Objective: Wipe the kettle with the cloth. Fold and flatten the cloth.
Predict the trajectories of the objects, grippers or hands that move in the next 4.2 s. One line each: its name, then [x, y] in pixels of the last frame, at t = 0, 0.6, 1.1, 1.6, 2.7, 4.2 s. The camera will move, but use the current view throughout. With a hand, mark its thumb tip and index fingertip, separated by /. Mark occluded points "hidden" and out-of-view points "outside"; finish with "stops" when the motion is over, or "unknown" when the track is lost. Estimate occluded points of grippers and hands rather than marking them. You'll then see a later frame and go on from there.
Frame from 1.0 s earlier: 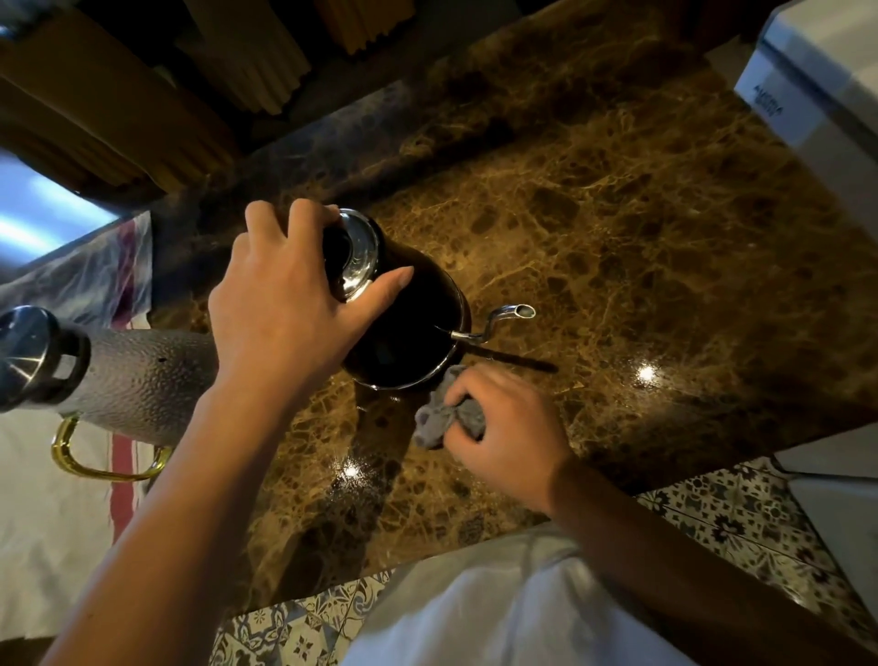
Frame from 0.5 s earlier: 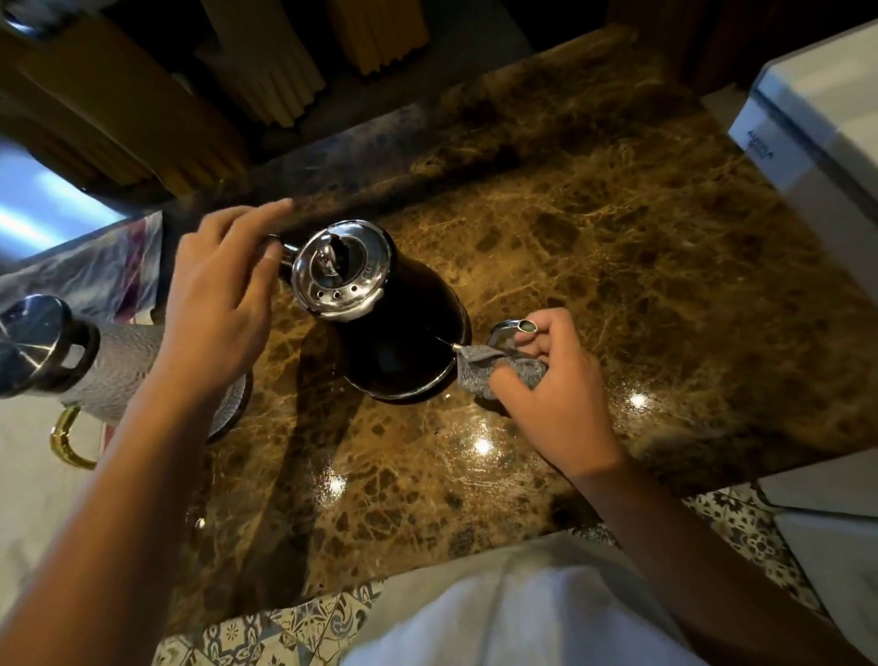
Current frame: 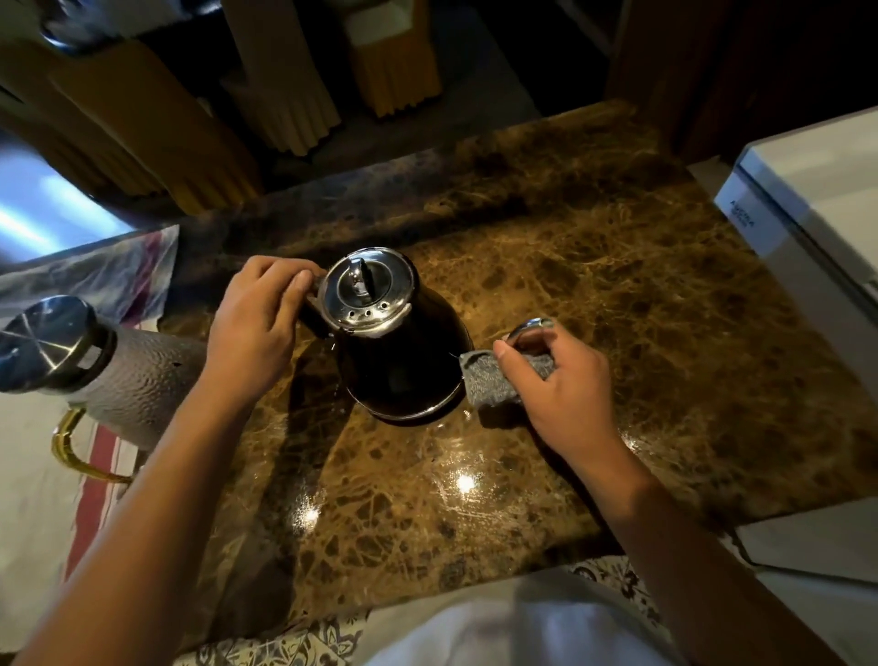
black gooseneck kettle: [392, 343] [371, 346] [386, 336] stops
small gray cloth: [494, 378] [431, 273] [419, 238] [406, 294] [712, 279] [671, 254]
left hand: [301, 276]/[323, 271] [297, 390]/[293, 334] [362, 393]/[356, 337] [367, 289]/[372, 245] [662, 248]/[656, 234] [616, 214]/[591, 193]
right hand: [499, 347]/[507, 354] [413, 240]/[419, 241] [382, 222]/[392, 225] [407, 302]/[390, 253] [750, 310]/[760, 284] [702, 186]/[687, 162]

